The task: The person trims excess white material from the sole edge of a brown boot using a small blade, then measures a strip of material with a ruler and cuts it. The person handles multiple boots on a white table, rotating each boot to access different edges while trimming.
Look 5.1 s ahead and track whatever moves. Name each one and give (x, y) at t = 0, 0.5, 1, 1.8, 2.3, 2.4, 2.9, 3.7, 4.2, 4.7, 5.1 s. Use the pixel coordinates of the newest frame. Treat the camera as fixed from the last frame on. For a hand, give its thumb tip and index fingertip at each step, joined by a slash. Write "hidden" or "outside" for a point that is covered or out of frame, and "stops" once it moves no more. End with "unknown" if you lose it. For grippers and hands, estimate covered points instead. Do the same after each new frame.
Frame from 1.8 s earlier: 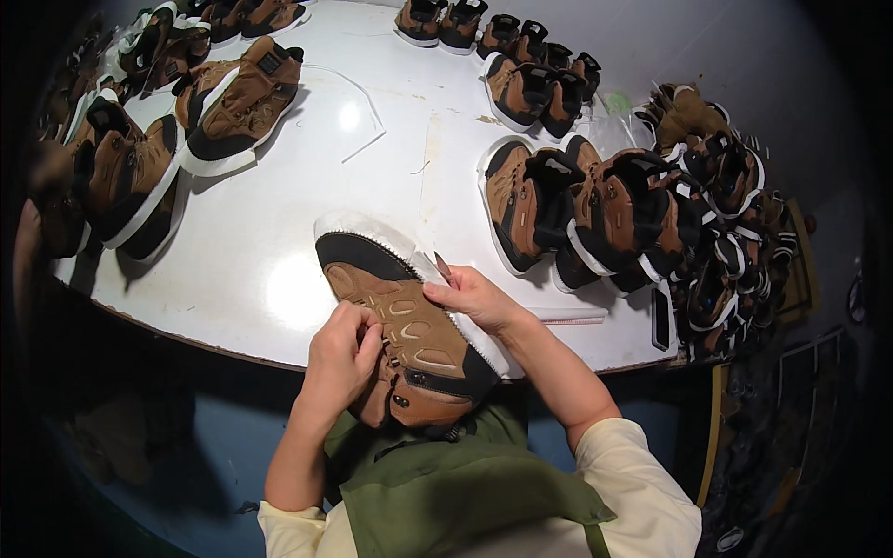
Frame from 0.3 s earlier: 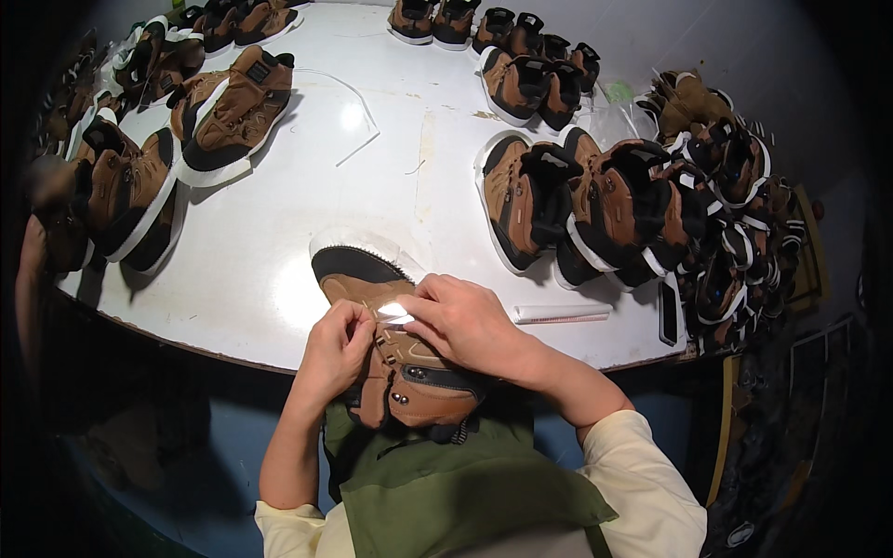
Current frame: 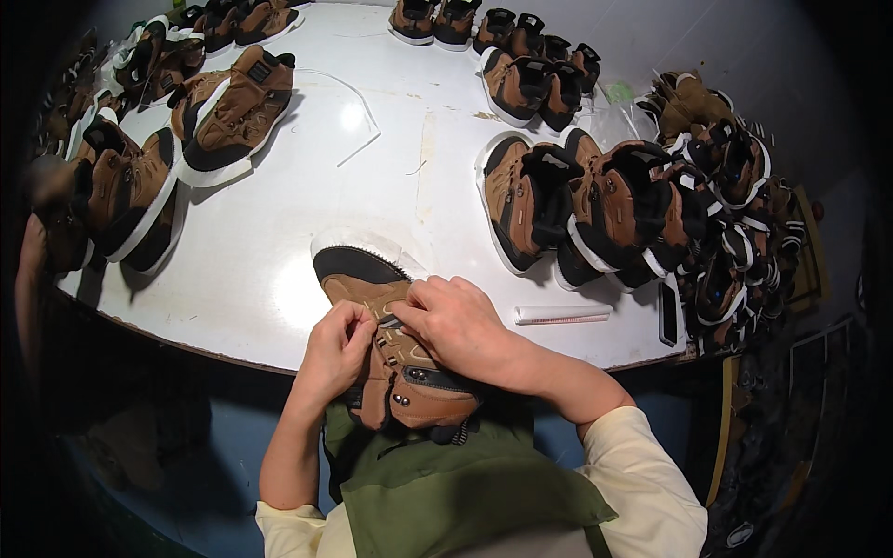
small metal thread snips: (391, 321) (388, 324) (386, 323) (473, 283) (462, 297) (464, 297) (460, 298) (460, 300) (459, 301) (424, 320) (404, 340)
left hand: (370, 322)/(365, 329) (370, 324)/(365, 327) (370, 321)/(365, 326) (319, 453)/(315, 446) (395, 404)/(389, 387) (389, 392)/(381, 379) (384, 348)/(387, 338) (370, 344)/(365, 340) (382, 346)/(385, 338) (375, 339)/(372, 335) (374, 340)/(369, 336)
right hand: (409, 329)/(398, 310) (413, 327)/(395, 311) (412, 328)/(401, 316) (460, 300)/(461, 302) (436, 322)/(430, 314) (437, 320)/(431, 311) (434, 321)/(425, 311) (434, 323)/(423, 310) (433, 321)/(430, 312) (436, 329)/(428, 300) (417, 352)/(420, 335)

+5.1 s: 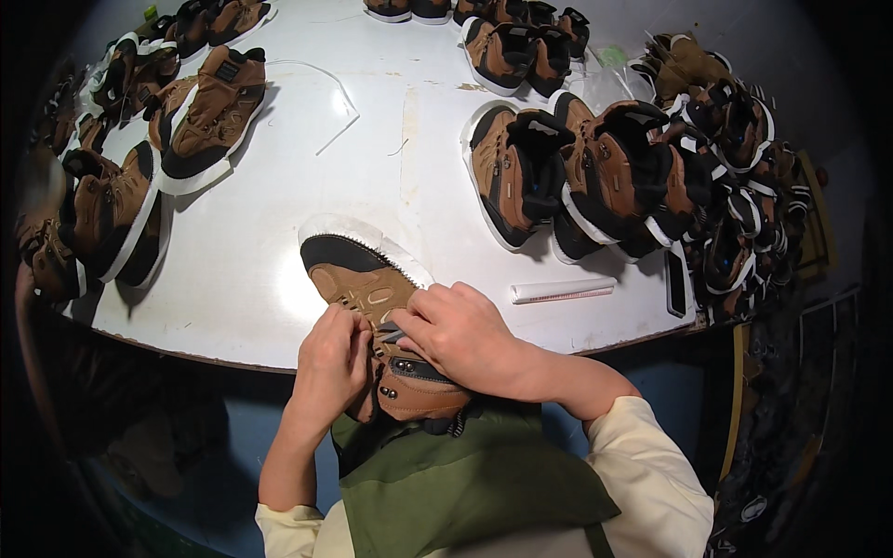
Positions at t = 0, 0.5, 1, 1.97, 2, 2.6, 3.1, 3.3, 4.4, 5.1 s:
brown boot with white sole edge: (391, 332) (391, 332) (391, 331) (395, 327) (394, 327) (399, 321) (416, 304) (420, 300) (423, 325) (427, 318)
small metal thread snips: (392, 331) (386, 332) (384, 330) (471, 279) (468, 281) (463, 275) (465, 228) (478, 224) (492, 235) (503, 235)
left hand: (363, 332)/(357, 328) (363, 331)/(359, 330) (365, 330)/(359, 329) (343, 445)/(327, 413) (344, 443)/(323, 401) (379, 395)/(395, 365) (441, 401)/(446, 382) (454, 406)/(459, 388) (351, 279)/(359, 246) (357, 261)/(361, 232)
right hand: (406, 342)/(407, 325) (410, 337)/(406, 326) (407, 335)/(405, 327) (452, 295)/(453, 286) (447, 302)/(447, 292) (446, 288)/(438, 293) (435, 250)/(433, 252) (445, 242)/(436, 244) (464, 241)/(445, 246) (474, 238)/(464, 242)

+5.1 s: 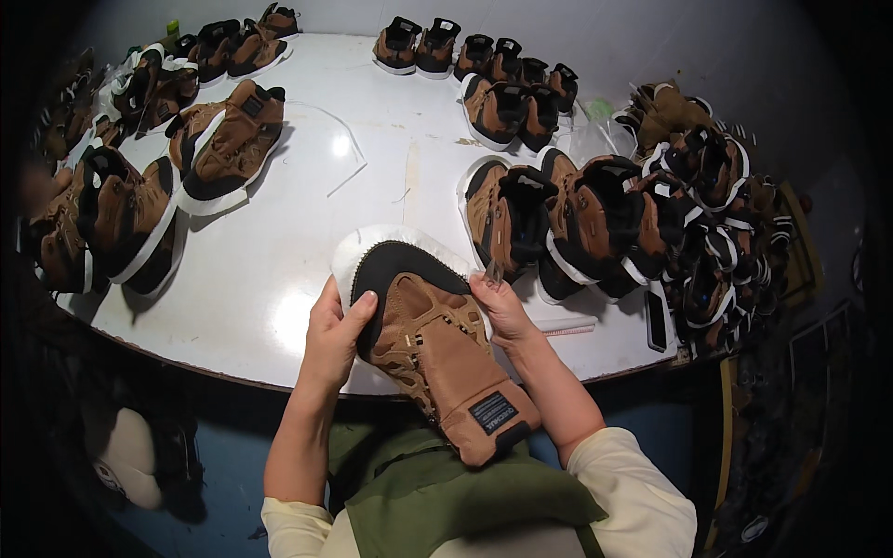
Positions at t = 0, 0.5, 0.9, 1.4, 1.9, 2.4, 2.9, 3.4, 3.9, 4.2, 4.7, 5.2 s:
brown boot with white sole edge: (426, 346) (431, 349) (428, 352) (425, 354) (435, 342) (446, 339) (439, 340) (434, 344) (438, 340) stops
small metal thread snips: (494, 276) (473, 282) (462, 293) (540, 367) (538, 332) (543, 326) (522, 371) (509, 382) (511, 381) (512, 381) (509, 336) hidden
left hand: (370, 290)/(373, 267) (375, 287)/(381, 271) (375, 279)/(379, 271) (369, 273)/(372, 272) (357, 270)/(360, 267) (401, 336)/(399, 329) (384, 333)/(354, 305) (415, 337)/(410, 333) (420, 329)/(414, 325) (413, 330)/(409, 326) (422, 336)/(414, 320) (424, 349)/(420, 332)
right hand: (468, 279)/(459, 282) (452, 285)/(440, 293) (445, 290)/(435, 302) (508, 370)/(505, 333) (514, 319)/(509, 295) (518, 317)/(519, 292) (483, 369)/(497, 338) (468, 382)/(481, 350) (472, 385)/(482, 350) (472, 384)/(482, 350) (480, 337)/(463, 330) (474, 367)/(453, 333)

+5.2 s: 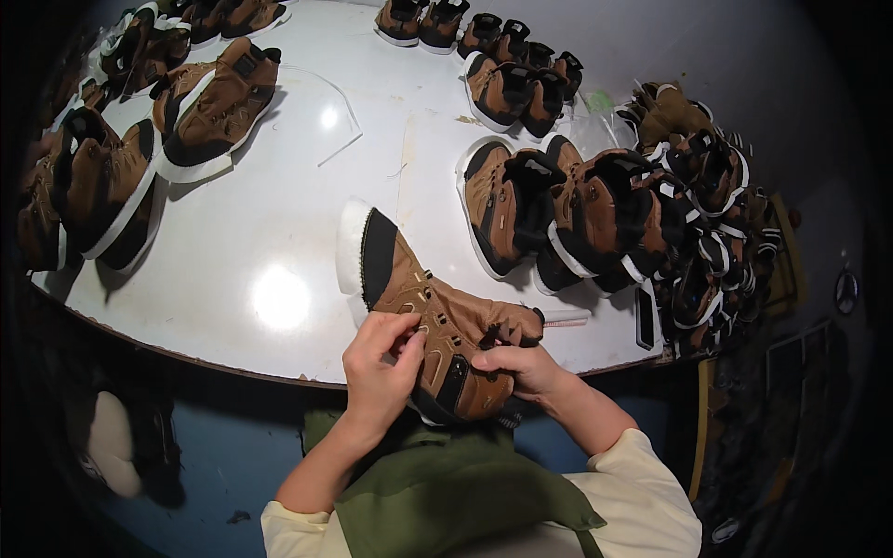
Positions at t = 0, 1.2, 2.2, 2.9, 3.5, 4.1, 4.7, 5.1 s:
brown boot with white sole edge: (431, 324) (413, 329) (416, 330) (419, 328) (416, 329) (417, 326) (423, 326) (443, 330)
left hand: (419, 338)/(415, 320) (408, 365)/(403, 361) (412, 367)/(404, 360) (408, 371)/(404, 368) (405, 365)/(400, 364) (396, 369)/(389, 367) (410, 360)/(405, 358) (418, 337)/(413, 337)
right hand: (473, 360)/(450, 322) (453, 417)/(430, 363) (457, 415)/(434, 361) (463, 409)/(434, 357) (456, 415)/(435, 359) (458, 412)/(432, 356) (463, 410)/(436, 353) (484, 407)/(472, 370)

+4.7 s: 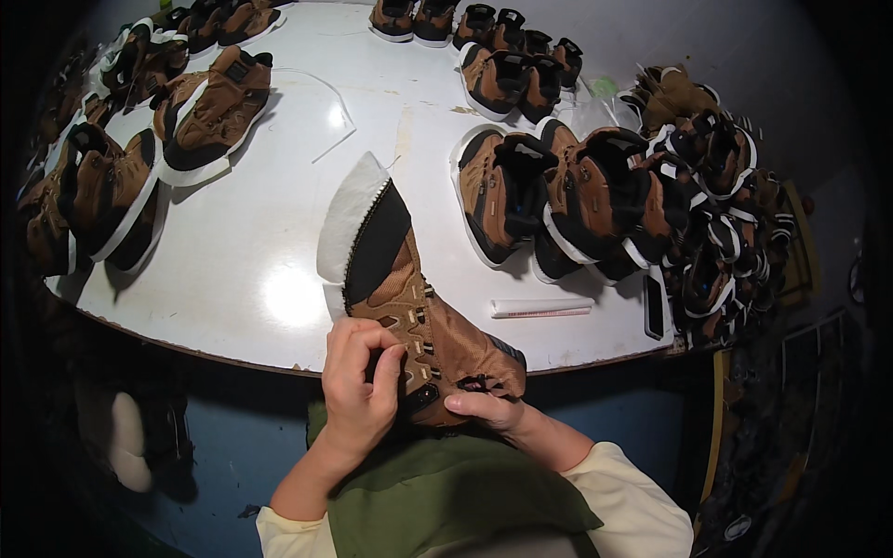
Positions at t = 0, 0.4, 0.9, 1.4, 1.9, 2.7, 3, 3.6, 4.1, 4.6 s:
brown boot with white sole edge: (412, 315) (434, 319) (433, 317) (428, 319) (428, 320) (474, 319) (480, 321) (409, 316) (371, 312) (373, 312)
small metal thread snips: hidden (498, 380) (469, 277) (432, 296) (426, 297) (605, 309) (556, 352) (509, 356) (469, 350) (469, 347)
left hand: (393, 348)/(388, 346) (405, 326)/(399, 325) (411, 292)/(406, 294) (408, 292)/(404, 297) (409, 295)/(404, 296) (399, 305)/(399, 306) (322, 386)/(314, 403) (371, 323)/(383, 306) (311, 308)/(345, 292) (311, 308)/(344, 291)
right hand: (449, 400)/(424, 342) (474, 398)/(465, 360) (482, 292)/(472, 266) (440, 310)/(447, 290) (437, 306)/(445, 292) (572, 309)/(575, 304) (540, 349)/(533, 345) (462, 379)/(463, 336) (428, 377)/(419, 330) (430, 372)/(421, 326)

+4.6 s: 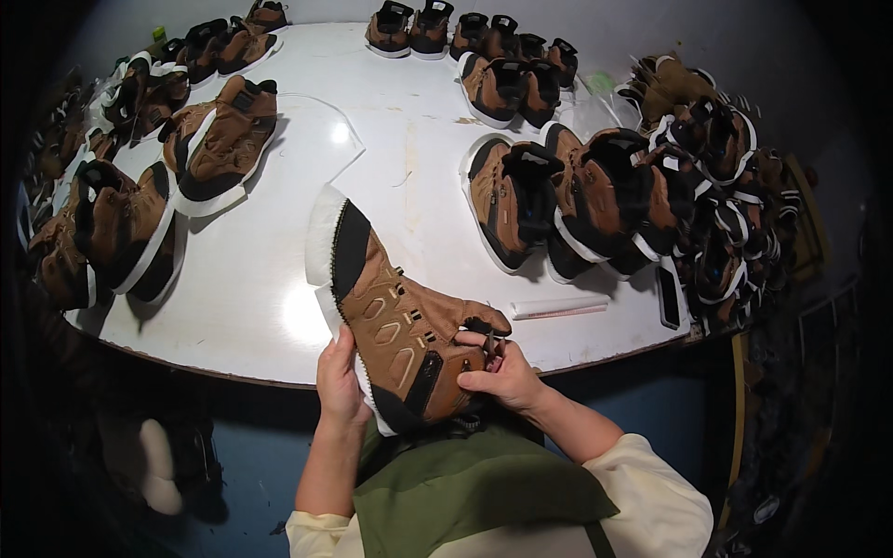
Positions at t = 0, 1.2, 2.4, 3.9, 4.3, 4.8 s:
brown boot with white sole edge: (399, 325) (364, 312) (402, 320) (410, 321) stops
small metal thread snips: (493, 352) (481, 374) (440, 321) hidden hidden hidden
left hand: (339, 326)/(370, 307) (299, 308)/(339, 277) (378, 294)/(381, 294) (386, 285)/(380, 294) (388, 290)/(383, 296) (321, 274)/(319, 293)
right hand: (458, 377)/(445, 334) (450, 363)/(444, 336) (425, 323)/(407, 289) (405, 292)/(406, 290) (413, 296)/(407, 293) (441, 215)/(428, 220)

